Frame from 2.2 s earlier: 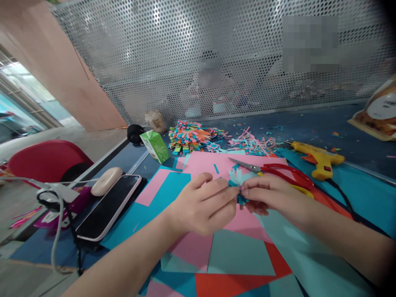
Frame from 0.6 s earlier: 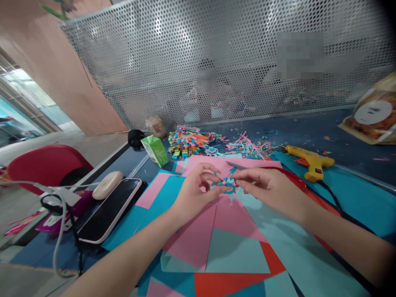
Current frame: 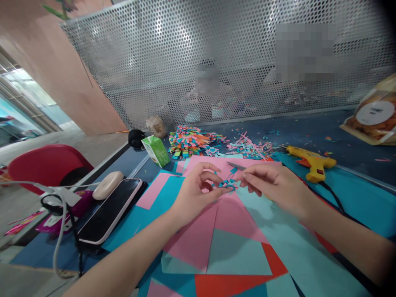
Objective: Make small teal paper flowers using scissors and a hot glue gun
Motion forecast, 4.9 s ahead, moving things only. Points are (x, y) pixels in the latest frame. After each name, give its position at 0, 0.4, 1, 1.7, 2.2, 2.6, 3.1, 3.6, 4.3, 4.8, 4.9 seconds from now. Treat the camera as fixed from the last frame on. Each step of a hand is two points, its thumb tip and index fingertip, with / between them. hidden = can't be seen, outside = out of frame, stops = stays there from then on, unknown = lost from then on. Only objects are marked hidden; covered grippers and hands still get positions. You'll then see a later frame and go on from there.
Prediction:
teal fringed paper flower: (228, 185) (230, 189) (235, 207) (234, 219) (230, 222) stops
left hand: (231, 190)/(218, 172) (233, 196)/(225, 175) (241, 231)/(245, 205) (236, 222)/(238, 194) (222, 222)/(243, 211) (224, 224)/(245, 215) (231, 202)/(231, 185) (231, 194)/(228, 176) (234, 199)/(236, 175) (236, 205)/(234, 172) (230, 195)/(225, 165)
right hand: (241, 175)/(236, 182) (265, 149)/(263, 152) (260, 157)/(265, 154) (238, 182)/(239, 181) (236, 188)/(237, 189) (235, 193)/(236, 194) (235, 198)/(229, 181) (235, 191)/(235, 177) (235, 198)/(229, 179) (244, 217)/(227, 185) (243, 211)/(227, 181)

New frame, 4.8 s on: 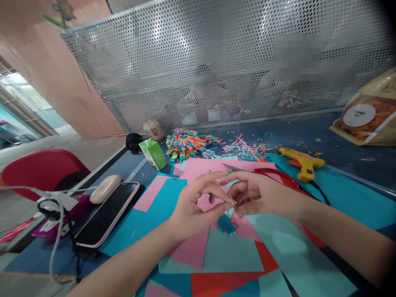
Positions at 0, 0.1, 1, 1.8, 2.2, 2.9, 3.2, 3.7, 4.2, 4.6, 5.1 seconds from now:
left hand: (229, 205)/(227, 173) (223, 196)/(219, 167) (211, 187)/(223, 179) (220, 192)/(228, 173) (213, 176)/(205, 162) (226, 190)/(220, 188) (225, 190)/(222, 187) (229, 190)/(225, 189) (228, 189)/(225, 186) (227, 187)/(220, 173) (229, 190)/(225, 177)
right hand: (237, 216)/(221, 186) (236, 210)/(221, 182) (250, 163)/(227, 172) (244, 166)/(220, 174) (255, 154)/(233, 159) (233, 187)/(228, 177) (227, 209)/(226, 209) (231, 191)/(230, 197) (238, 173)/(234, 174) (230, 187)/(222, 184) (233, 190)/(224, 191)

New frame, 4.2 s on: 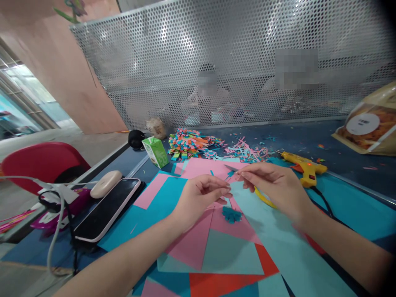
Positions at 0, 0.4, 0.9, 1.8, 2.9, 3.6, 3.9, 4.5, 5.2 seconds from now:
left hand: (230, 190)/(227, 187) (230, 187)/(222, 174) (232, 191)/(228, 178) (231, 193)/(230, 180) (231, 201)/(233, 185) (214, 177)/(211, 167) (239, 201)/(229, 177) (215, 177)/(211, 163) (210, 178)/(206, 160)
right hand: (242, 174)/(237, 176) (233, 188)/(225, 185) (236, 191)/(227, 191) (237, 192)/(227, 194) (233, 190)/(231, 193) (252, 177)/(230, 182) (260, 171)/(233, 166) (252, 174)/(220, 183) (256, 176)/(220, 186)

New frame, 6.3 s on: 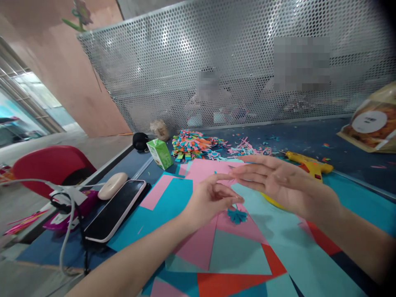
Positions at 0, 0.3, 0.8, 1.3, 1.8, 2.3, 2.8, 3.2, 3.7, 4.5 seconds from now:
left hand: (240, 199)/(233, 178) (228, 185)/(216, 162) (234, 198)/(234, 170) (184, 153)/(193, 158) (227, 190)/(240, 200) (259, 231)/(262, 213) (243, 206)/(239, 185) (242, 202)/(243, 196) (227, 187)/(233, 187) (236, 196)/(236, 194)
right hand: (268, 177)/(246, 162) (237, 195)/(228, 182) (238, 193)/(235, 184) (255, 168)/(251, 161) (215, 244)/(214, 239) (269, 159)/(269, 152) (241, 193)/(236, 182) (238, 195)/(238, 165) (246, 181)/(241, 162) (237, 196)/(228, 199)

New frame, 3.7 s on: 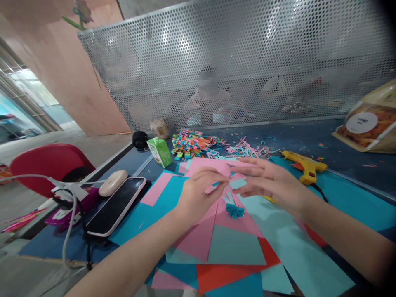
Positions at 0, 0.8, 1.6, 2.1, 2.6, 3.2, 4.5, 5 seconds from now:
left hand: (226, 183)/(231, 183) (234, 191)/(234, 189) (230, 184)/(233, 169) (230, 185)/(234, 172) (230, 182)/(235, 174) (224, 177)/(235, 175) (236, 230)/(245, 194) (236, 208)/(245, 200)
right hand: (243, 178)/(239, 160) (235, 191)/(227, 194) (242, 179)/(235, 182) (241, 184)/(232, 185) (244, 186)/(233, 185) (246, 187)/(235, 192) unknown

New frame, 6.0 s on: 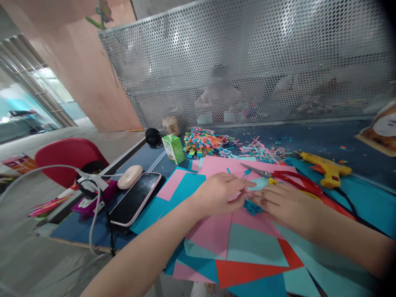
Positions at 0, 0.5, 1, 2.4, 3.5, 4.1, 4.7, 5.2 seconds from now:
teal fringed paper flower: (252, 206) (254, 189) (267, 176) (248, 193) stops
yellow hot glue gun: (329, 168) (329, 168) (329, 168) (329, 168) hidden (332, 150) (284, 153) (273, 161)
small teal paper strip: hidden hidden (230, 183) (231, 183) hidden (229, 171) stops
left hand: (245, 194)/(255, 187) (250, 203)/(256, 177) (239, 188)/(241, 166) (225, 183)/(237, 168) (221, 172)/(229, 171) (229, 171)/(231, 170) (229, 165)/(228, 167) (231, 167)/(229, 169)
right hand: (265, 206)/(250, 202) (268, 193)/(255, 188) (273, 173)/(265, 172) (269, 191)/(256, 187) unknown

